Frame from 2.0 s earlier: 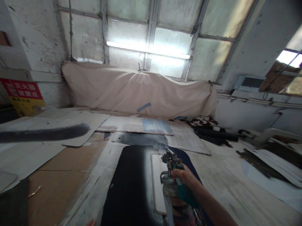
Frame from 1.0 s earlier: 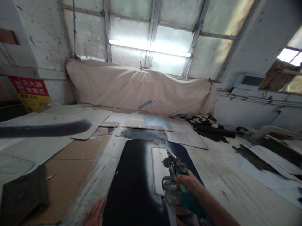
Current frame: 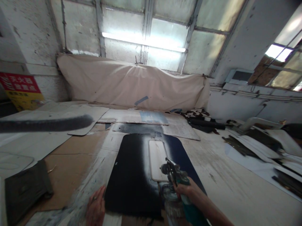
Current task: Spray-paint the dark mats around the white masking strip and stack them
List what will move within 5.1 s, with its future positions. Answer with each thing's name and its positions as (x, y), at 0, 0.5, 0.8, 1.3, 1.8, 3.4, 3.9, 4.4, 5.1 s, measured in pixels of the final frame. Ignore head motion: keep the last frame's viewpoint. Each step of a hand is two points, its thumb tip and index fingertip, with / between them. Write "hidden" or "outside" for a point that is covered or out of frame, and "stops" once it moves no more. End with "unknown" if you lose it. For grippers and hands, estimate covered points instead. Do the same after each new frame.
metal spray gun with teal grip: (175, 187) (177, 201) (181, 212) outside outside hidden hidden (204, 225) (182, 178)
right hand: (179, 190)/(179, 191) (183, 207)/(183, 208) (186, 221)/(186, 219) outside outside unknown

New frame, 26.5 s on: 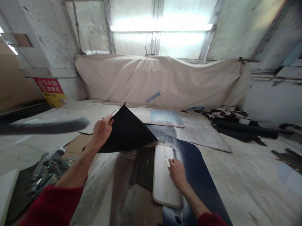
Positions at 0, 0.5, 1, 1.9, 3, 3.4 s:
black masking mat: (126, 132) (129, 136) (128, 176) (144, 160) (144, 164) (134, 174)
white panel with dark green fabric: (165, 175) (167, 176) (168, 175) (168, 159) (167, 161) (167, 166)
left hand: (112, 119)/(114, 116) (111, 130)/(114, 125) (140, 201)/(145, 184) (148, 134)/(146, 132) (147, 127)/(145, 126) (122, 158)/(120, 152)
right hand: (170, 165)/(168, 163) (162, 167)/(161, 163) (168, 166)/(164, 165) (170, 166)/(169, 163) (161, 165)/(160, 160) (160, 165)/(161, 160)

